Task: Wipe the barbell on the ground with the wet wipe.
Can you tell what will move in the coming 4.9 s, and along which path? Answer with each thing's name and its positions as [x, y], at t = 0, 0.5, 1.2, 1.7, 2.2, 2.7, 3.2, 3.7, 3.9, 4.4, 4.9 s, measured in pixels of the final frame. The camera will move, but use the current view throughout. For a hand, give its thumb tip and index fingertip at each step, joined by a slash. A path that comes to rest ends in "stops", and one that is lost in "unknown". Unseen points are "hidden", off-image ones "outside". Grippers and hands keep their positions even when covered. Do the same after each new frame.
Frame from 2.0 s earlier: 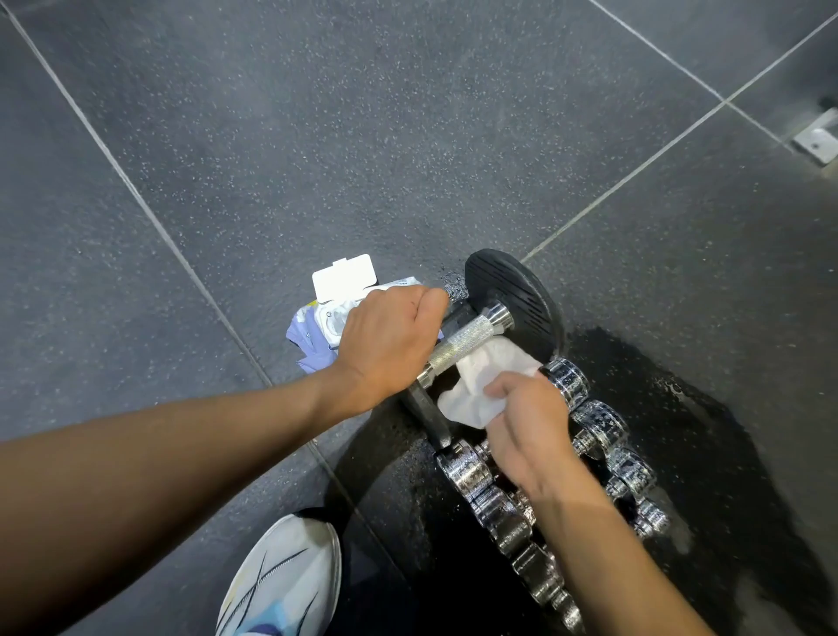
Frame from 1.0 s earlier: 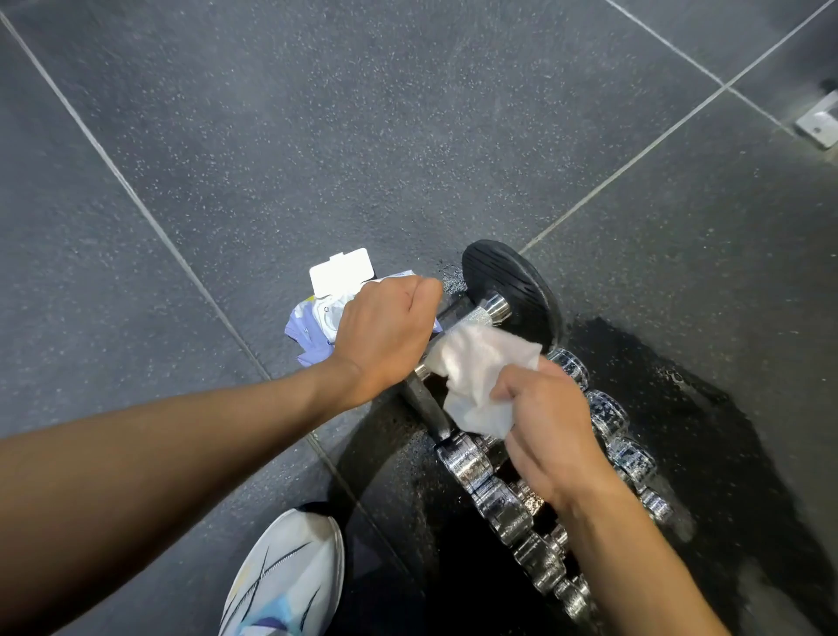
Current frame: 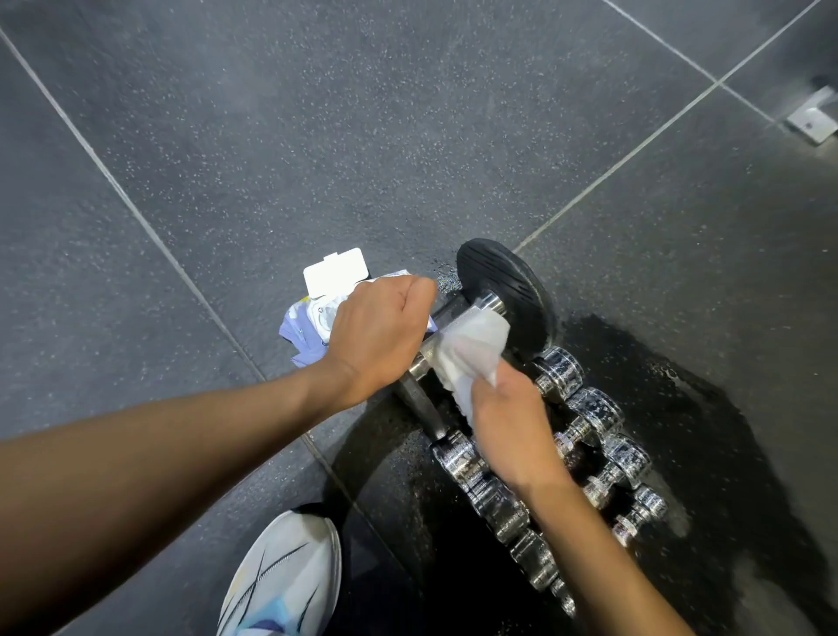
white wet wipe: [469, 349] [444, 383] [454, 386] [453, 384] [499, 310] [448, 320] [449, 356] [434, 363] [443, 353] [434, 383] [485, 351]
left hand: [416, 284]/[423, 326] [418, 282]/[429, 325] [413, 283]/[423, 325] [419, 284]/[416, 322] [434, 285]/[411, 329] [443, 293]/[422, 337] [451, 301]/[429, 332] [448, 298]/[429, 332] [443, 298]/[424, 334] [443, 299]/[423, 335] [436, 302]/[419, 321]
right hand: [479, 382]/[447, 361] [469, 421]/[455, 430] [451, 364]/[442, 358] [447, 358]/[445, 359] [491, 346]/[486, 335] [461, 366]/[436, 322] [476, 399]/[423, 354] [442, 365]/[421, 333] [465, 337]/[443, 305] [445, 392]/[418, 345] [501, 350]/[487, 333]

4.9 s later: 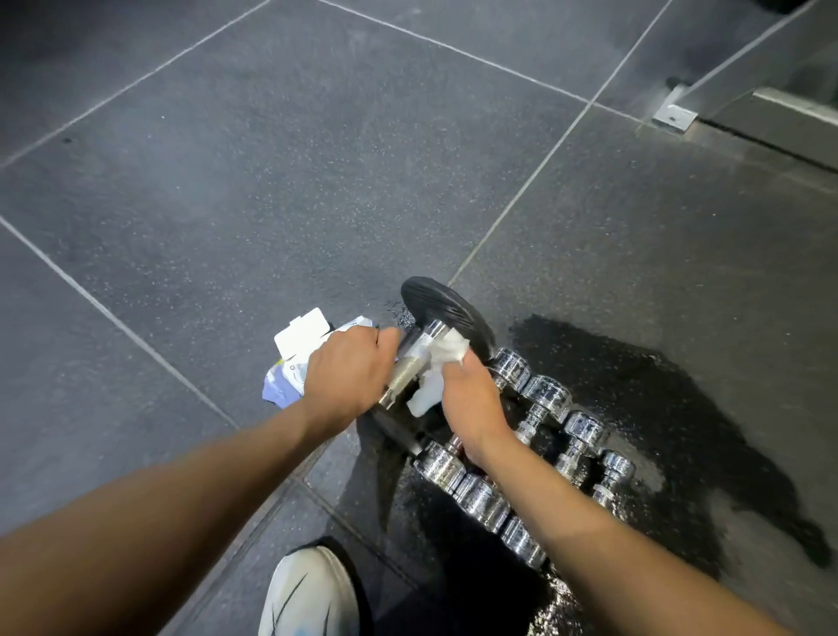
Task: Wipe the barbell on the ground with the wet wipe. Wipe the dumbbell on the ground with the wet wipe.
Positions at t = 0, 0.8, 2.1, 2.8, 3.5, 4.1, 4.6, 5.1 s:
white wet wipe: [439, 367] [442, 338] [407, 402] [404, 400] [555, 327] [492, 383] [501, 378] [463, 413]
left hand: [382, 336]/[372, 355] [377, 355]/[375, 357] [372, 349]/[371, 350] [372, 342]/[369, 349] [377, 335]/[370, 350] [373, 329]/[368, 354] stops
right hand: [451, 363]/[438, 351] [448, 357]/[442, 350] [431, 432]/[402, 416] [410, 384]/[393, 386] [565, 334]/[542, 323] [464, 430]/[461, 399] [553, 371]/[530, 356] [455, 451]/[441, 419]

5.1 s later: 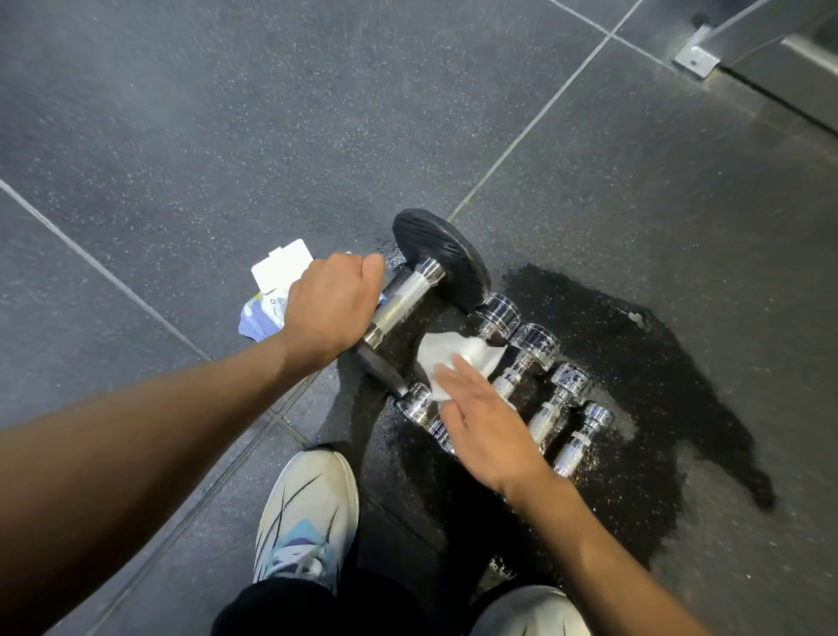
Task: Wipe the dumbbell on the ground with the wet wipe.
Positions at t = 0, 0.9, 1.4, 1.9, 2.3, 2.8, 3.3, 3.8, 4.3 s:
white wet wipe: [454, 358] [486, 337] [431, 404] [424, 409] [445, 377] [439, 380] [406, 420] [438, 412] [429, 412]
right hand: [444, 395]/[431, 363] [519, 343]/[492, 349] [394, 462]/[396, 416] [456, 377]/[447, 404] [417, 400]/[422, 371] [402, 426]/[412, 389] [381, 402]/[401, 375] [427, 429]/[447, 389] [414, 425]/[434, 387]

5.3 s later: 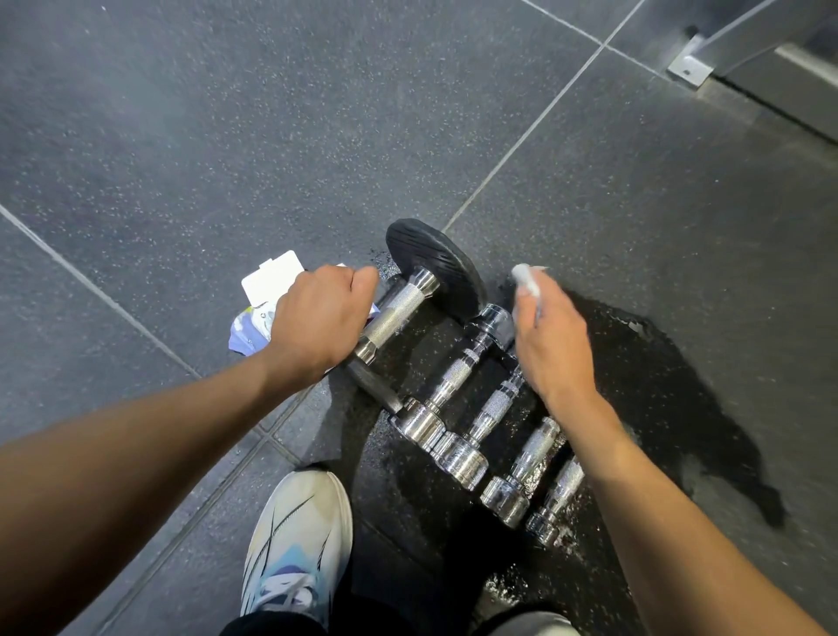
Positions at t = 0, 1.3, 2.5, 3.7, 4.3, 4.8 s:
white wet wipe: [526, 281] [487, 325] [489, 316] [462, 372] [518, 311] [493, 352]
right hand: [526, 285]/[520, 275] [487, 353]/[484, 313] [485, 318]/[482, 314] [466, 394]/[457, 369] [507, 324]/[499, 324] [502, 363]/[506, 336]

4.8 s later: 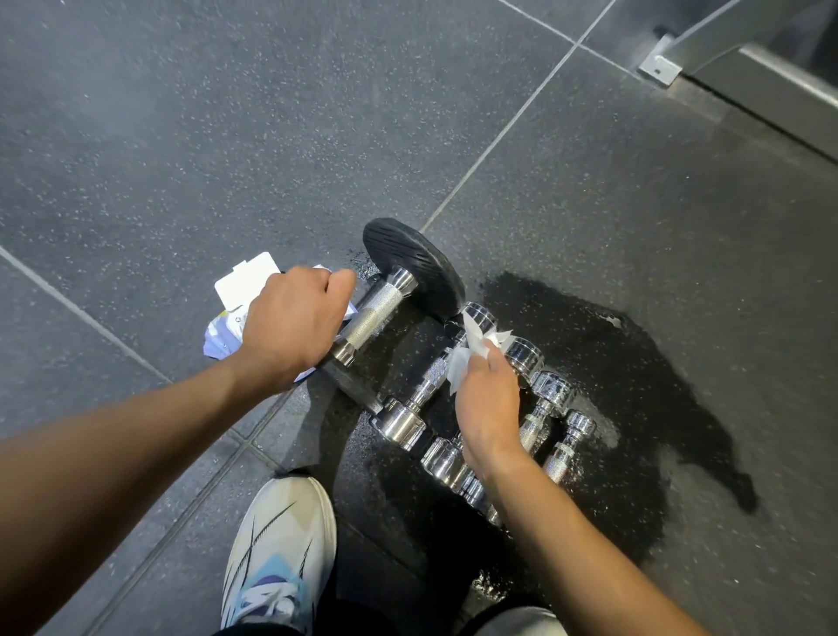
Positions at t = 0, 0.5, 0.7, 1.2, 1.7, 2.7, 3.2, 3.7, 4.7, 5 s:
white wet wipe: [473, 350] [448, 379] [440, 381] [411, 377] [490, 382] [513, 333] [483, 389] [474, 377] [450, 420] [457, 441]
right hand: [482, 362]/[486, 334] [451, 404]/[449, 402] [448, 406]/[441, 404] [444, 402]/[411, 369] [513, 377]/[487, 366] [514, 357]/[516, 357] [487, 409]/[477, 389] [497, 402]/[482, 380] [461, 436]/[445, 438] [476, 452]/[456, 453]

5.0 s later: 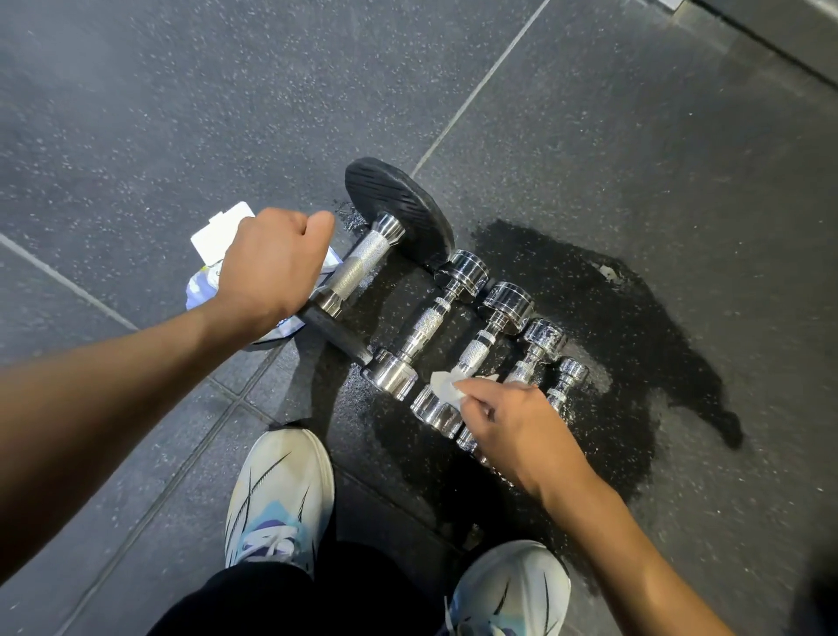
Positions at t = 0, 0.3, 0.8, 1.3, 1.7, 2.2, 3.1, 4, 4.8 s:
white wet wipe: [449, 388] [434, 389] [417, 415] [471, 380] [435, 384] [432, 414] [459, 402] [454, 414] [441, 398]
left hand: [313, 214]/[291, 256] [312, 216]/[293, 256] [312, 215]/[293, 258] [311, 213]/[292, 255] [313, 215]/[289, 251] [367, 242]/[344, 261] [440, 397]/[458, 384] [434, 425]/[442, 412] [417, 382]/[426, 384]
right hand: [468, 398]/[449, 400] [447, 417]/[438, 394] [431, 464]/[421, 421] [496, 413]/[483, 394] [458, 441]/[443, 407] [477, 436]/[454, 408] [477, 423]/[473, 402] [457, 432]/[474, 396] [459, 405]/[455, 392]

